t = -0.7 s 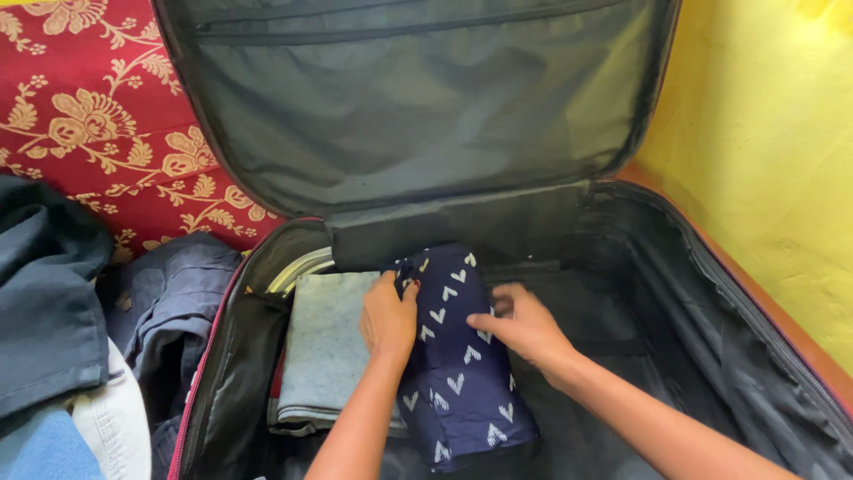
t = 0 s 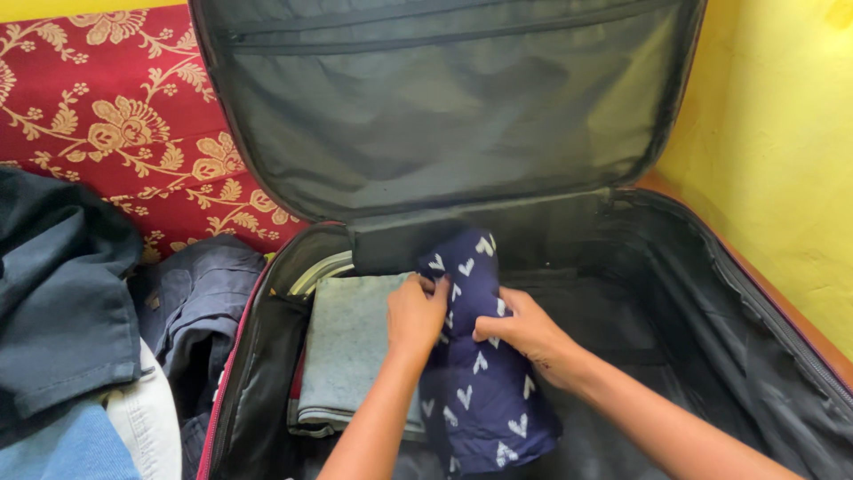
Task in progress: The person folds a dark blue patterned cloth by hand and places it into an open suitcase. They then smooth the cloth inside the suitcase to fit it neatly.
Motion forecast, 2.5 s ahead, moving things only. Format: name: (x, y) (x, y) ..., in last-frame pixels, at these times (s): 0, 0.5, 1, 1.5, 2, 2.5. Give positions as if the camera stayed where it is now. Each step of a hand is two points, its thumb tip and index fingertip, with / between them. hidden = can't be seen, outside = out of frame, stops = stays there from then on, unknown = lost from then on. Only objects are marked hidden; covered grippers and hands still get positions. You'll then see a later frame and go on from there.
dark blue patterned cloth: (480, 355) (464, 340) (449, 357) (449, 360) (452, 361) (464, 349)
left hand: (448, 279)/(433, 291) (388, 287)/(399, 285) (406, 305)/(397, 282) (432, 338)/(396, 299) (390, 367)/(373, 329) (412, 332)/(398, 282)
right hand: (475, 331)/(464, 311) (468, 415)/(434, 373) (473, 323)/(481, 291) (490, 347)/(523, 320) (500, 340)/(536, 325) (521, 315)/(560, 315)

